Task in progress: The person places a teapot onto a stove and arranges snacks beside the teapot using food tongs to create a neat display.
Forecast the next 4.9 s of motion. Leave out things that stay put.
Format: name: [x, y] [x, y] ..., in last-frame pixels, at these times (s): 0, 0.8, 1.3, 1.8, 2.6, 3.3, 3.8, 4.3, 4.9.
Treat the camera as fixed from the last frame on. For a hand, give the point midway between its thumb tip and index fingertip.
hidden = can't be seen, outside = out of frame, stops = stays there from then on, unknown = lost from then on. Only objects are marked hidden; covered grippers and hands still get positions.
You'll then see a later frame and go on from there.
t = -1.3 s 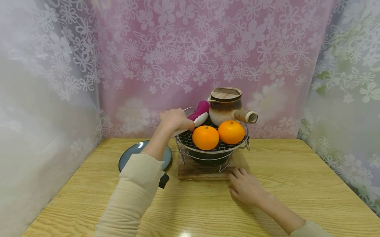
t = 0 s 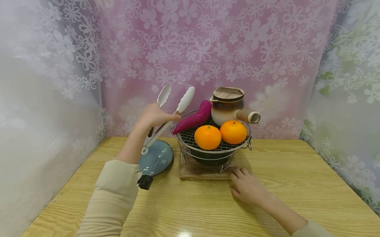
white-tipped metal food tongs: [167, 117] [151, 118] [143, 135] [142, 153] [147, 169] [148, 178] [151, 184] [152, 190] [152, 190]
left hand: [175, 116] [155, 113] [147, 132] [147, 151] [155, 168] [156, 176] [160, 182] [159, 188] [161, 189]

